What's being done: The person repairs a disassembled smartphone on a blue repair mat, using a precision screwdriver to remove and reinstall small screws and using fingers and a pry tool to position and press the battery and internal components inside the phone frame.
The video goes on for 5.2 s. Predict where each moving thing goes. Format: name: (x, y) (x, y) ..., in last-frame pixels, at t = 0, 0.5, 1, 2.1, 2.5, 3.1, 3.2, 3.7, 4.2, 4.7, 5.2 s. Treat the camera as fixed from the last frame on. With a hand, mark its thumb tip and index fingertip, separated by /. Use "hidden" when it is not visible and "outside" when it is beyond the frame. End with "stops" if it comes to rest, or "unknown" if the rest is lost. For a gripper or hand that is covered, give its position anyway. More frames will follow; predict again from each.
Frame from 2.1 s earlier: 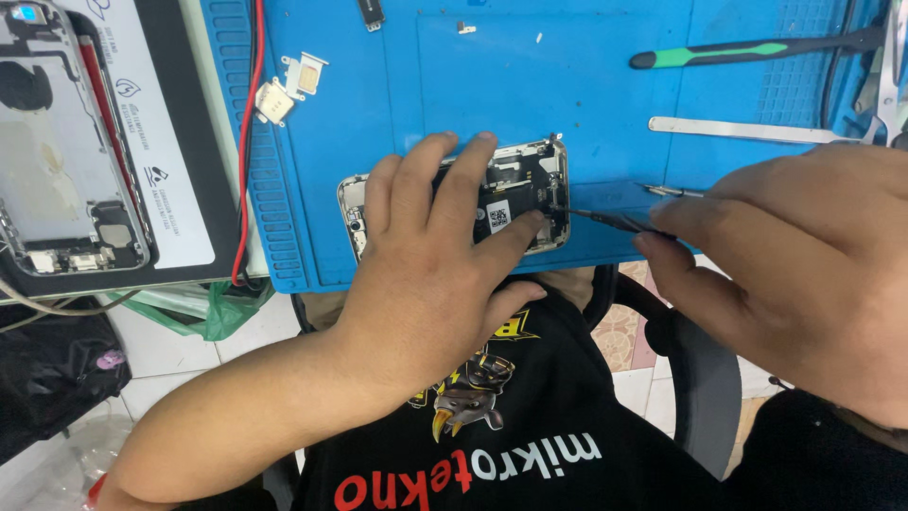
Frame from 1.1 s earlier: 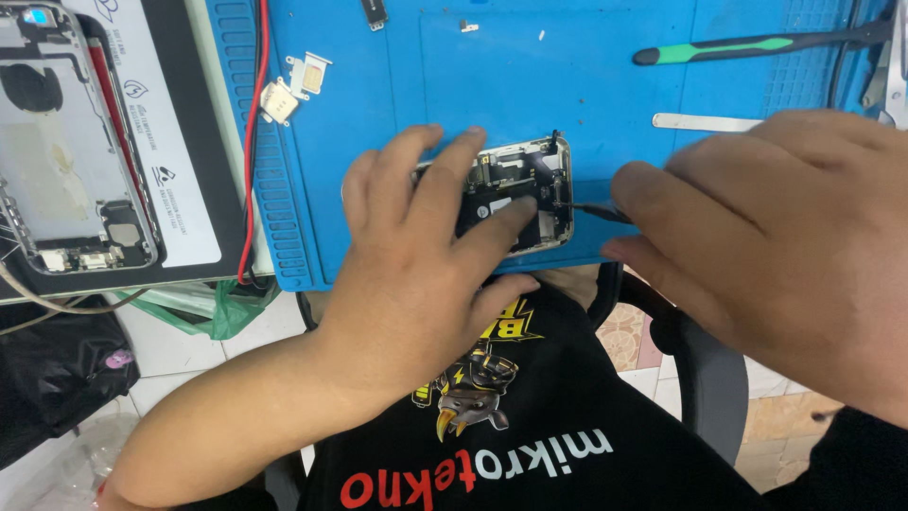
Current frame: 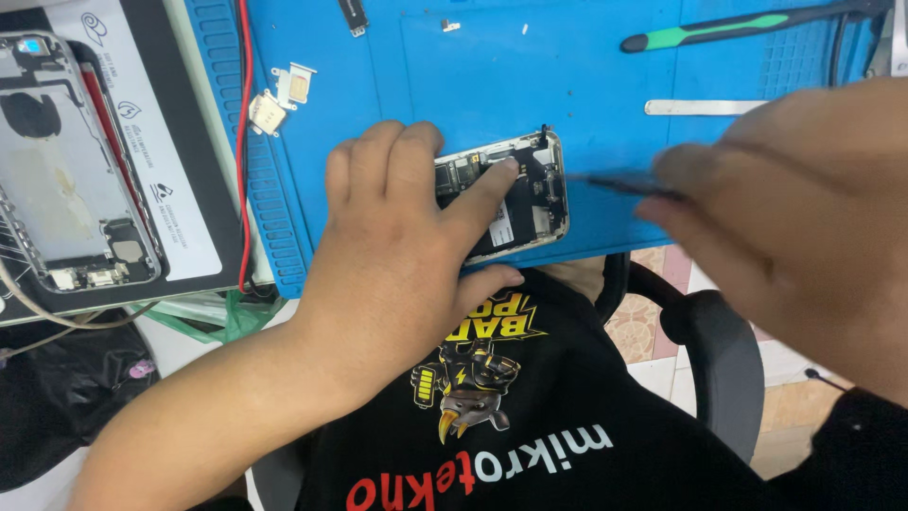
precision screwdriver with blue cap: (650, 187) (518, 85) (482, 85) (476, 79) stops
left hand: (509, 287)/(507, 171) (509, 292)/(507, 177) (560, 291)/(551, 146) (551, 264)/(539, 128) (545, 256)/(539, 116) (539, 257)/(549, 117) (540, 259)/(550, 118) (529, 266)/(551, 115) (526, 268)/(534, 128) (521, 268)/(525, 123) (522, 269)/(524, 118)
right hand: (671, 227)/(672, 167) (568, 95)/(563, 69) (558, 72)/(542, 60) (580, 148)/(552, 129) (575, 161)/(551, 127) (589, 185)/(581, 147) (611, 167)/(604, 130) (654, 93)/(638, 78) (587, 171)/(571, 145) (565, 166)/(548, 130) (556, 174)/(542, 124)

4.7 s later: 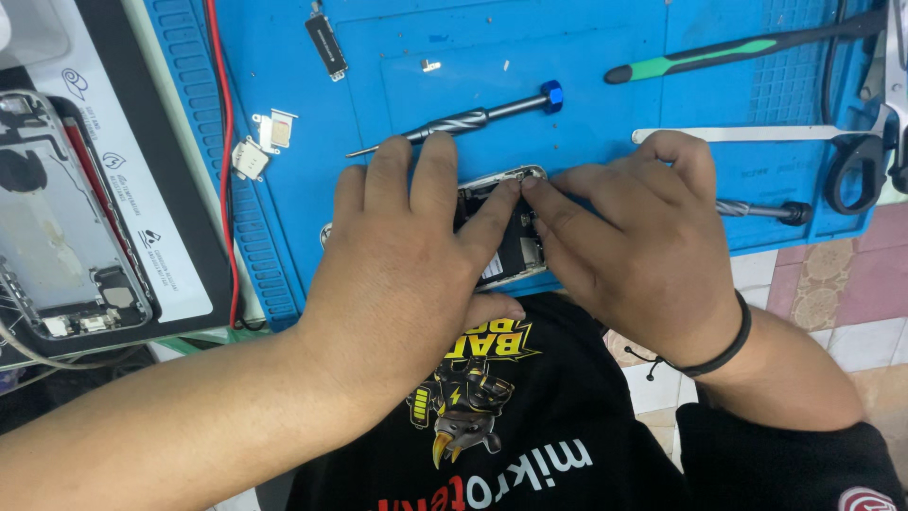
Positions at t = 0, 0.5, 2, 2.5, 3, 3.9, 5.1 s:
small black speaker module with silver patch: hidden hidden hidden hidden hidden (678, 237) (576, 279)
left hand: (507, 317)/(505, 176) (508, 318)/(503, 173) (462, 413)/(495, 358) (436, 422)/(403, 402) (382, 454)/(337, 432) (442, 370)/(422, 317) (532, 342)/(507, 245)
right hand: (546, 219)/(528, 187) (539, 224)/(522, 179) (749, 148)/(763, 124) unknown

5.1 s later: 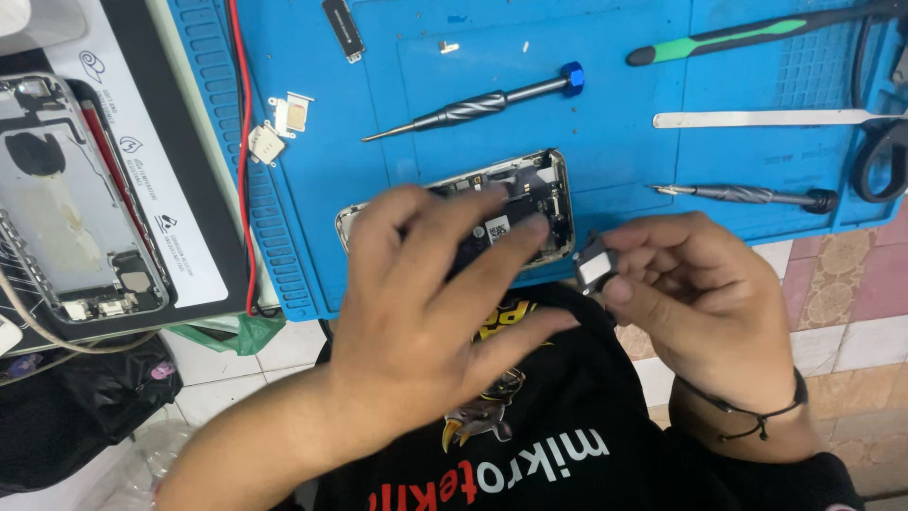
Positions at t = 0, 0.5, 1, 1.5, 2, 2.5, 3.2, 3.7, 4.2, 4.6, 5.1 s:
small black speaker module with silver patch: (594, 265) (648, 242) (611, 227) (629, 216) (618, 240) (639, 269) (547, 209) (528, 187) (533, 178) stops
opened smartphone with black battery: (457, 227) (464, 226) (464, 223) (446, 223) (432, 241) (432, 241) (448, 240) (443, 235) (446, 226) (451, 218) (452, 219)
left hand: (552, 327)/(530, 227) (524, 306)/(519, 181) (516, 310)/(514, 181) (515, 298)/(504, 186) (601, 264)/(595, 253) (614, 290)/(617, 267) (487, 189)/(483, 136) (499, 181)/(473, 187) (513, 172)/(478, 185) (517, 185)/(505, 172) (521, 213)/(519, 163)
right hand: (615, 292)/(619, 243) (665, 266)/(678, 223) (623, 258)/(649, 207) (670, 218)/(633, 192) (699, 240)/(646, 254) (629, 306)/(664, 263) (545, 235)/(562, 219) (524, 210)/(533, 200) (531, 218)/(538, 189) (543, 208)/(555, 173) (551, 214)/(547, 173)

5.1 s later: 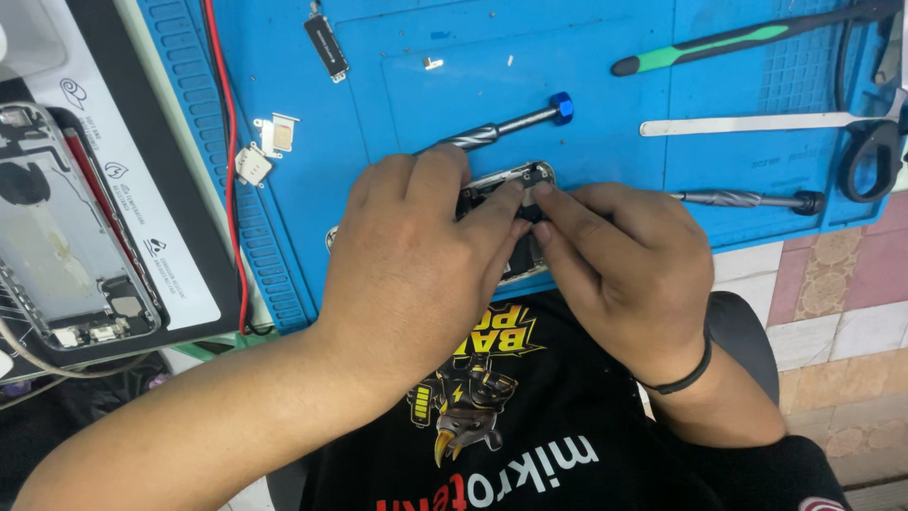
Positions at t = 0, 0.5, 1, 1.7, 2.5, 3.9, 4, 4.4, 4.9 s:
opened smartphone with black battery: (447, 240) (448, 240) (454, 234) (454, 233) (456, 234) (459, 227) (459, 228) (461, 226) (458, 235)
left hand: (516, 231)/(513, 182) (512, 228)/(504, 196) (512, 240)/(519, 191) (507, 249)/(520, 195) (510, 257)/(520, 205) (518, 252)/(524, 191) (520, 253)/(522, 191) (523, 253)/(525, 193) (521, 258)/(526, 200)
right hand: (545, 230)/(541, 190) (540, 239)/(539, 189) (534, 248)/(539, 190) (537, 244)/(538, 193) (546, 240)/(547, 193) (541, 249)/(550, 192) (541, 249)/(550, 191) (552, 252)/(553, 208) (547, 220)/(567, 164)

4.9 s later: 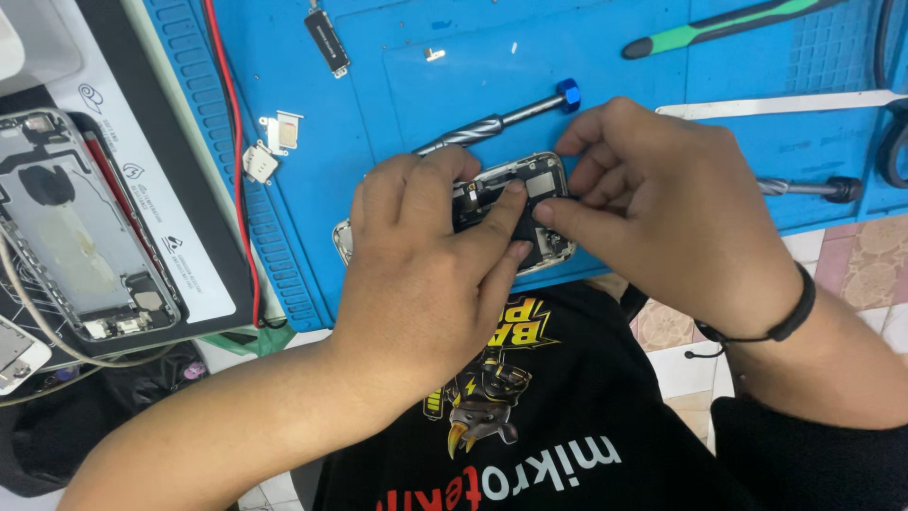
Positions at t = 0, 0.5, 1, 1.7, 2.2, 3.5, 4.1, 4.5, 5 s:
precision screwdriver with blue cap: (475, 132) (475, 132) (475, 132) (475, 132) (475, 132) (475, 132) (482, 132) (477, 134) (681, 7)
left hand: (519, 253)/(523, 193) (516, 250)/(513, 188) (516, 265)/(513, 192) (516, 275)/(515, 194) (531, 265)/(531, 179) (534, 250)/(535, 142) (443, 345)/(468, 315) (359, 333)/(348, 342) (339, 301)/(298, 310)
right hand: (548, 213)/(569, 155) (536, 201)/(566, 154) (577, 201)/(584, 166) (535, 286)/(545, 216) (524, 282)/(545, 190) (545, 239)/(568, 181) (588, 171)/(542, 128) (517, 134)/(476, 105) (720, 40)/(704, 3)

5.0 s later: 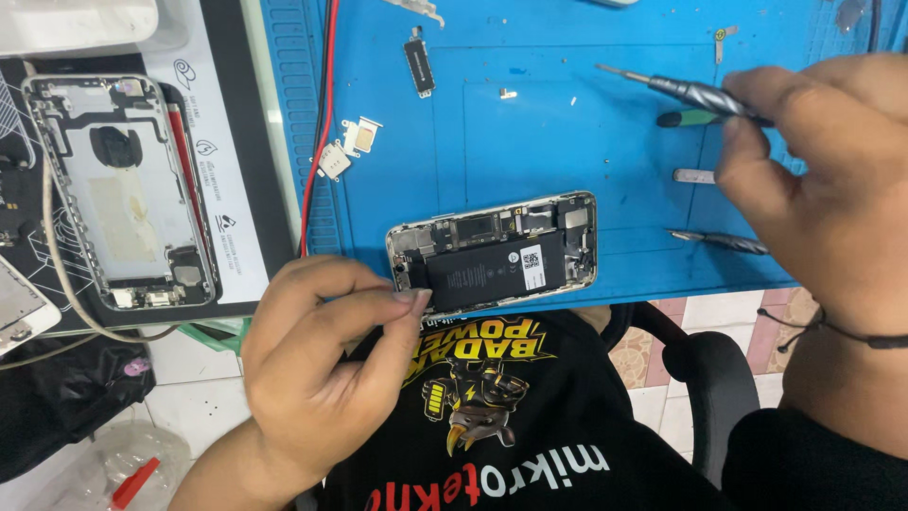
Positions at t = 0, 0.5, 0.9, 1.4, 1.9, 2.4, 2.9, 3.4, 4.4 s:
precision screwdriver with blue cap: (709, 98) (688, 135) (662, 274) (654, 299) (642, 308) (639, 332) (720, 265) (622, 225) (599, 229)
left hand: (416, 296)/(392, 298) (457, 276)/(389, 223) (519, 301)/(434, 166) (523, 321)/(436, 195) (526, 336)/(473, 243) (543, 354)/(534, 290) (568, 234)/(573, 183) (566, 228)/(552, 207) (555, 217)/(538, 197)
right hand: (746, 130)/(743, 102) (709, 165)/(718, 126) (673, 295)/(689, 250) (674, 321)/(682, 277) (670, 327)/(674, 285) (674, 346)/(658, 312) (738, 298)/(724, 281) (594, 261)/(626, 235) (566, 244)/(611, 240)

